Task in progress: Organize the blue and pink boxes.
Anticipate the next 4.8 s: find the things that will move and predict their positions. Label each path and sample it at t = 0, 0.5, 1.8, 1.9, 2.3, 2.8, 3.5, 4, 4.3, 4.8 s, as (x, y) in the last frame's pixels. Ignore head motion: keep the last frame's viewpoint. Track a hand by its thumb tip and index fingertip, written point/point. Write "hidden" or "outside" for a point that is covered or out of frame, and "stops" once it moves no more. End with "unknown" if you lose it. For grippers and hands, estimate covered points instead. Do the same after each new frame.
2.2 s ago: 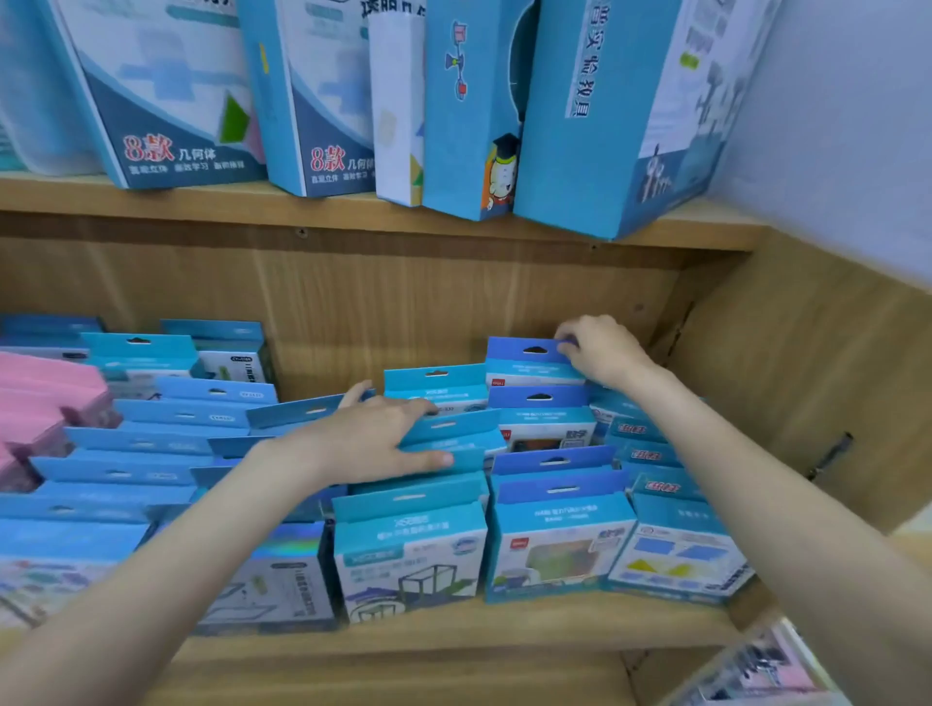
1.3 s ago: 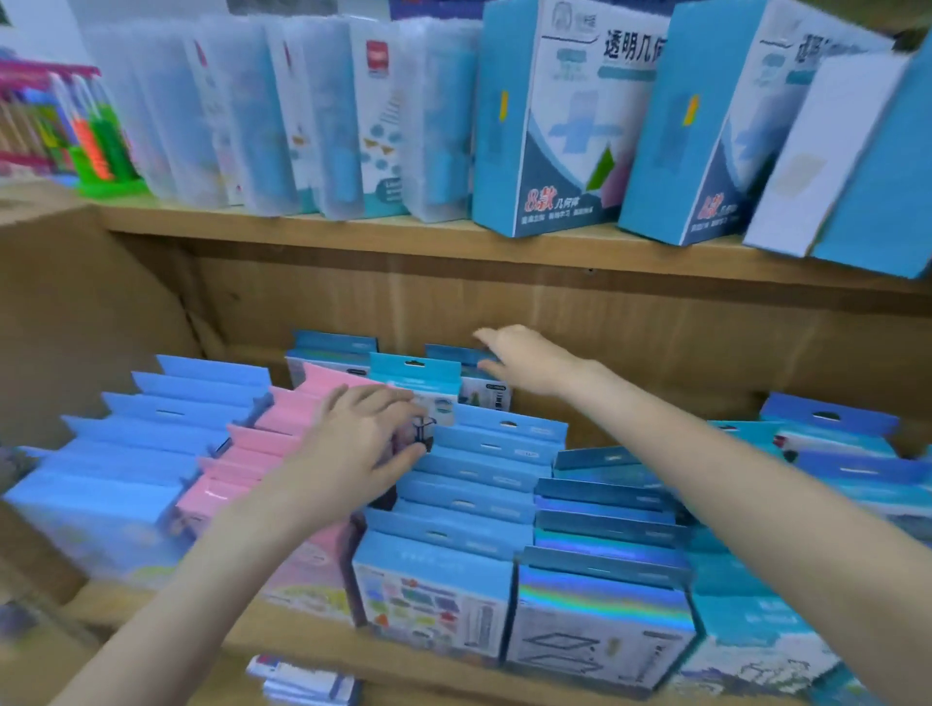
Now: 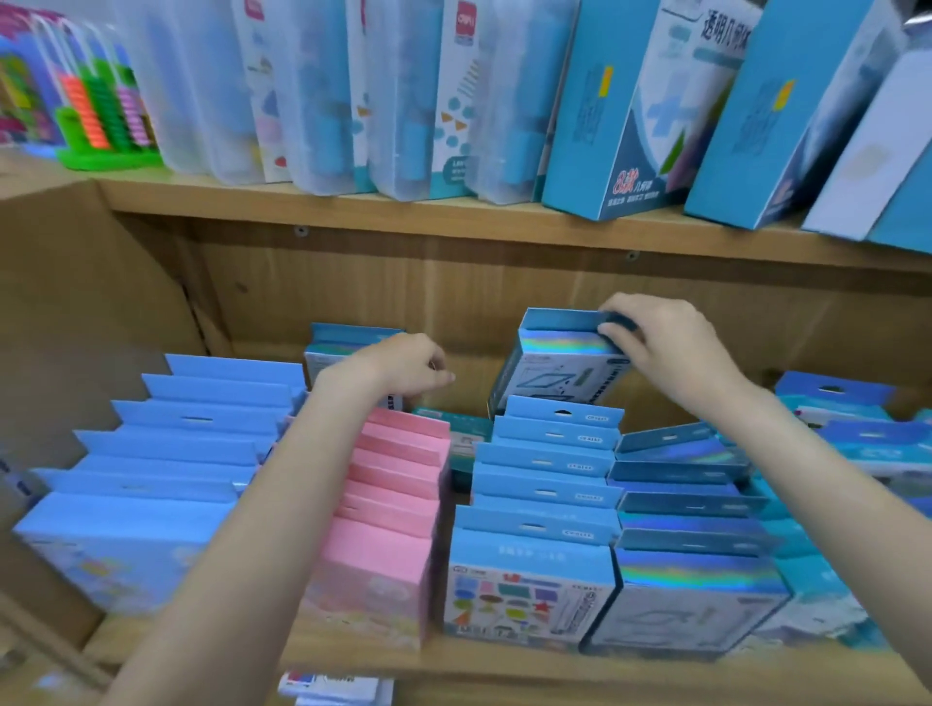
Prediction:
dark blue box with holographic top: (564, 361) (544, 374) stops
teal box with cube drawing: (463, 440) (463, 440) (437, 428) (448, 426) (456, 373) (582, 319) (714, 334) outside outside outside
row of pink boxes: (382, 521) (382, 521) (372, 521) (371, 524) (365, 517) (367, 512) (369, 528) (384, 499) stops
left hand: (453, 371)/(442, 383) (432, 351)/(436, 357) (398, 412)/(398, 419) (402, 405)/(399, 413) (412, 387)/(396, 405) (391, 366)/(372, 401) (430, 406)/(419, 436) (770, 478)/(718, 452) (761, 494)/(709, 457) (761, 459)/(695, 422)
right hand: (602, 321)/(601, 322) (477, 407)/(480, 359) (461, 459)/(465, 446) (471, 428)/(471, 425) (487, 329)/(474, 331) (669, 262)/(653, 253) (810, 283)/(788, 272) outside outside outside

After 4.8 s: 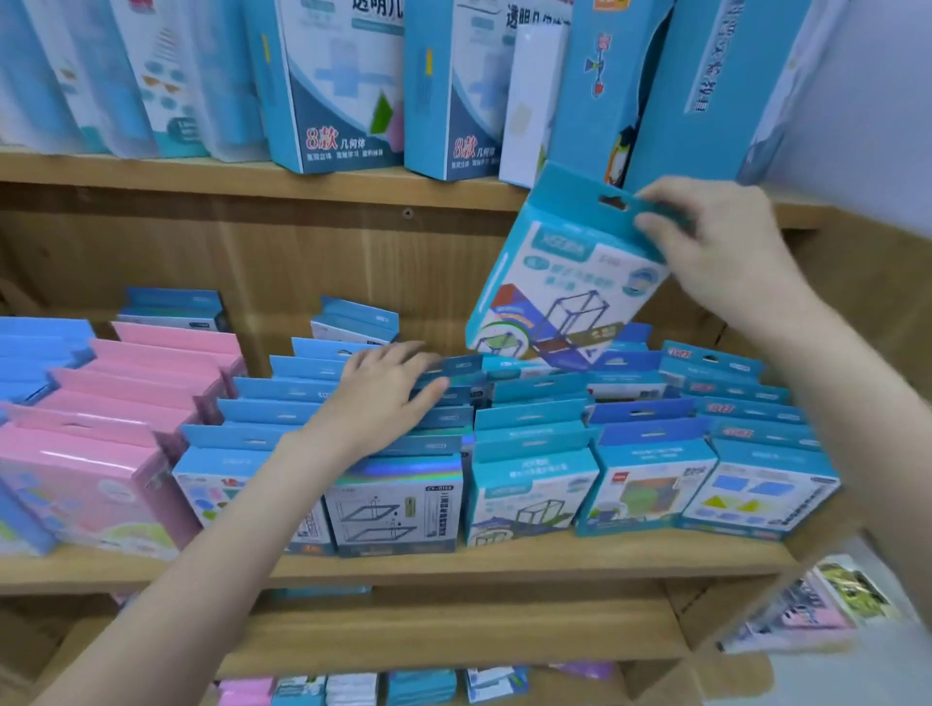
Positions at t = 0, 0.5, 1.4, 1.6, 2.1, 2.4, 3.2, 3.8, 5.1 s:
dark blue box with holographic top: (355, 323) (355, 323) (353, 315) (403, 287) (738, 333) (699, 432) (425, 350) hidden (428, 345)
teal box with cube drawing: (571, 277) (507, 284) (508, 324) stops
dark blue box with holographic top: (172, 310) (172, 310) (172, 310) (172, 310) (172, 310) (172, 310) (172, 310) (164, 315) (417, 324)
left hand: (454, 377)/(442, 357) (445, 373)/(438, 359) (334, 371)/(327, 362) (334, 370)/(332, 363) (516, 412)/(511, 394) (446, 433)/(438, 401) (364, 367)/(353, 348) (49, 361)/(77, 364) (270, 377)/(288, 381)
right hand: (638, 210)/(628, 200) (564, 269)/(546, 246) (391, 285)/(381, 294) (448, 254)/(439, 257) (863, 309)/(842, 298) (797, 373)/(782, 378) (455, 340)/(453, 343) (205, 305)/(189, 287) (445, 308)/(451, 313)

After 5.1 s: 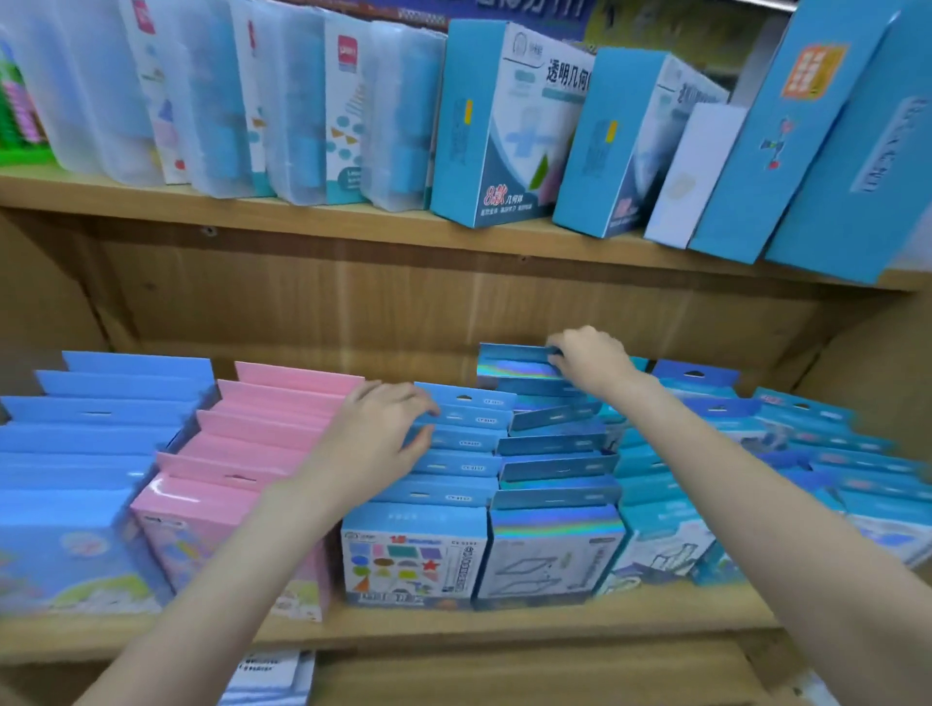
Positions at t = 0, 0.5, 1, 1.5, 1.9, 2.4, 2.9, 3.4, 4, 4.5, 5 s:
dark blue box with holographic top: (521, 364) (541, 363) stops
row of light blue boxes: (90, 480) (90, 480) (90, 480) (90, 480) (92, 483) (142, 475) (129, 481) (106, 494) (62, 499) (43, 502) (43, 502)
row of pink boxes: (248, 480) (248, 480) (248, 480) (248, 480) (248, 480) (248, 480) (248, 480) (248, 480) (248, 480) (277, 482) (273, 492)
left hand: (428, 425)/(426, 425) (476, 395)/(472, 396) (538, 418)/(536, 413) (328, 403)/(337, 364) (33, 544)/(49, 464) (71, 584)/(57, 445) (55, 603)/(77, 509) (42, 605)/(49, 528) (27, 610)/outside (226, 568)/(225, 479) (265, 580)/(273, 505)
right hand: (557, 350)/(557, 354) (647, 361)/(624, 352) (742, 407)/(720, 397) (515, 344)/(499, 331) (154, 385)/(173, 337) (138, 428)/(135, 379) (127, 442)/(110, 396) (116, 448)/(100, 383) (136, 393)/(125, 332) (326, 434)/(308, 387) (314, 445)/(269, 411)

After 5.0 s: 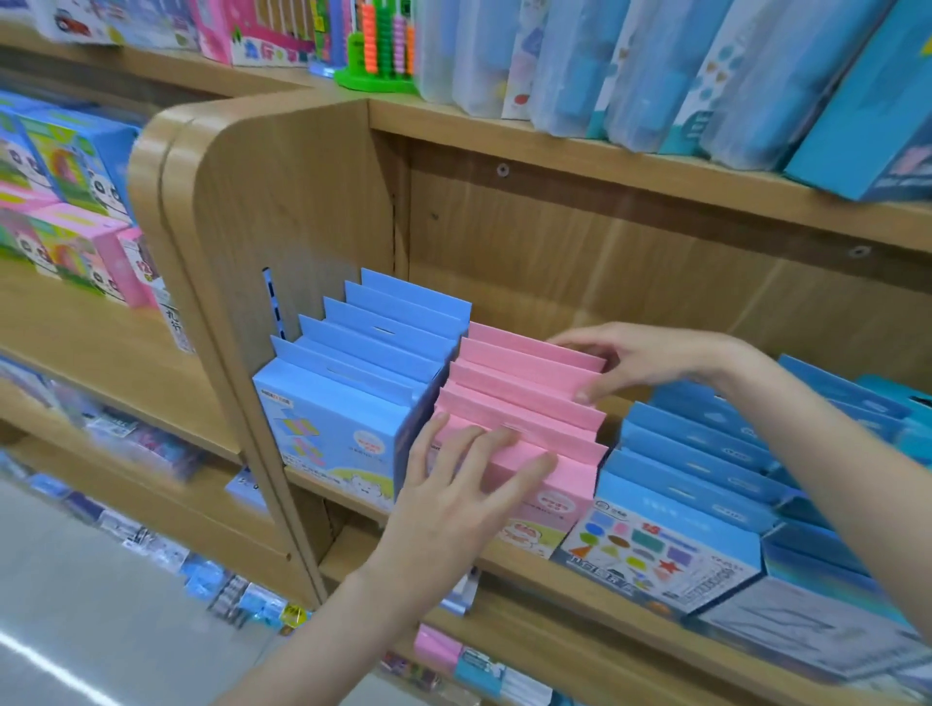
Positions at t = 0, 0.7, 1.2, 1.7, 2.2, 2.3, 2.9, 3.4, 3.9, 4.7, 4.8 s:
row of pink boxes: (521, 434) (502, 439) (495, 438) (488, 440) (487, 443) (487, 441) (499, 439) (497, 440) stops
row of blue boxes with colorful shapes: (677, 502) (677, 502) (677, 502) (677, 502) (677, 502) (677, 502) (677, 502) (677, 502) (677, 502) (662, 495) (642, 493)
left hand: (499, 509)/(531, 448) (448, 438)/(443, 363) (395, 463)/(413, 391) (390, 466)/(410, 390) (435, 464)/(438, 412) (437, 452)/(433, 411) (466, 499)/(470, 420) (460, 494)/(488, 420) (561, 534)/(570, 459) (648, 542)/(677, 508) (633, 554)/(662, 509)
right hand: (569, 403)/(528, 357) (553, 477)/(579, 390) (526, 487)/(546, 405) (517, 499)/(545, 411) (520, 495)/(555, 424) (521, 494)/(556, 434) (529, 365)/(525, 328) (525, 374)/(516, 356) (708, 389)/(706, 354) (690, 432)/(682, 423) (672, 429)/(661, 420)

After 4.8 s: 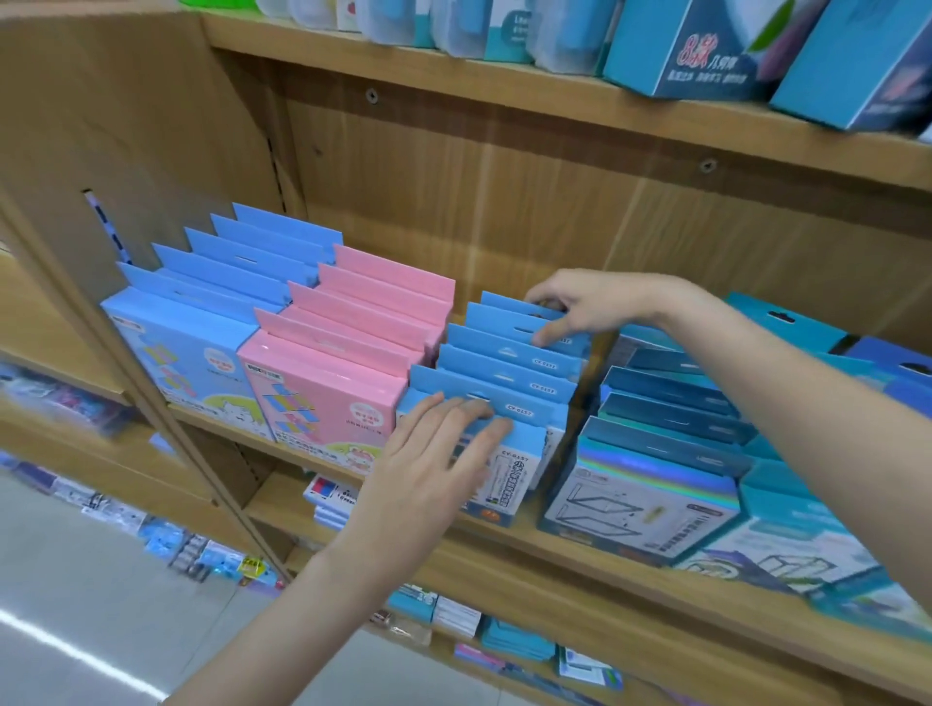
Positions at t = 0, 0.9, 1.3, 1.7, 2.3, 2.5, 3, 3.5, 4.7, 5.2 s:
row of blue boxes with colorful shapes: (489, 405) (469, 406) (474, 408) (478, 407) stops
row of dark blue holographic boxes: (650, 475) (650, 475) (650, 475) (650, 475) (650, 475) (650, 475) (633, 478) (606, 481) (626, 481) (615, 484)
dark blue box with holographic top: (670, 364) (670, 364) (670, 364) (670, 364) (670, 364) (670, 364) (670, 364) (670, 364) (695, 385) (636, 370)
left hand: (477, 459)/(495, 414) (436, 449)/(443, 350) (433, 451)/(442, 343) (438, 442)/(437, 337) (433, 451)/(439, 340) (449, 448)/(456, 329) (495, 496)/(542, 381) (507, 496)/(541, 378) (656, 462)/(626, 359) (640, 487)/(612, 365)
right hand: (525, 345)/(519, 339) (527, 339)/(539, 320) (603, 265)/(608, 267) (554, 258)/(555, 294) (539, 261)/(546, 281) (622, 254)/(607, 270) (646, 521)/(637, 364) (595, 521)/(606, 353) (724, 367)/(706, 342) (652, 365)/(641, 362)

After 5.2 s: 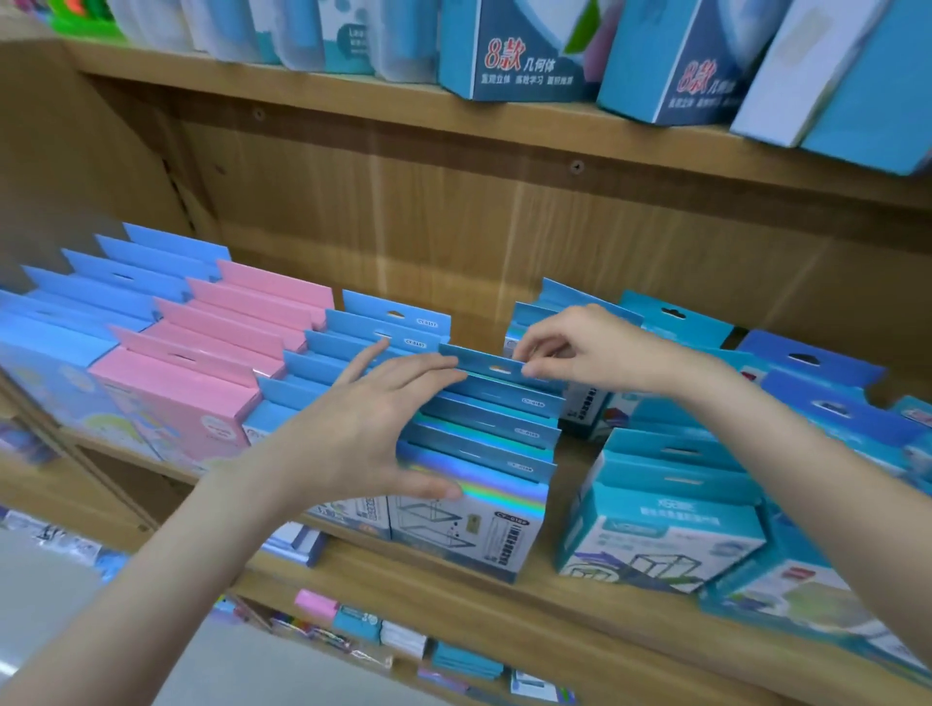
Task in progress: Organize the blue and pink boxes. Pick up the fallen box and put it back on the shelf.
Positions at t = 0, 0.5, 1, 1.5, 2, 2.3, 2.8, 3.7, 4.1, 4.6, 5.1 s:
dark blue box with holographic top: (536, 323) (559, 362) (510, 348) (512, 350) (512, 350) (512, 350) (512, 350) (512, 350) hidden hidden hidden
dark blue box with holographic top: (580, 297) (557, 302) (499, 321) (495, 321) (518, 328) (518, 328) (518, 328) (518, 328) hidden hidden hidden
left hand: (469, 489)/(469, 368) (470, 474)/(474, 352) (475, 468)/(465, 368) (470, 472)/(466, 361) (487, 403)/(476, 292) (475, 403)/(466, 305) (434, 406)/(457, 339) outside/(680, 651) outside/(628, 691) outside outside
right hand: (517, 367)/(512, 364) (565, 337)/(580, 341) (502, 338)/(502, 341) (520, 329)/(500, 327) (557, 274)/(559, 282) (569, 279)/(576, 291) (590, 365)/(570, 334) (727, 552)/(712, 519) outside/(774, 671) outside outside

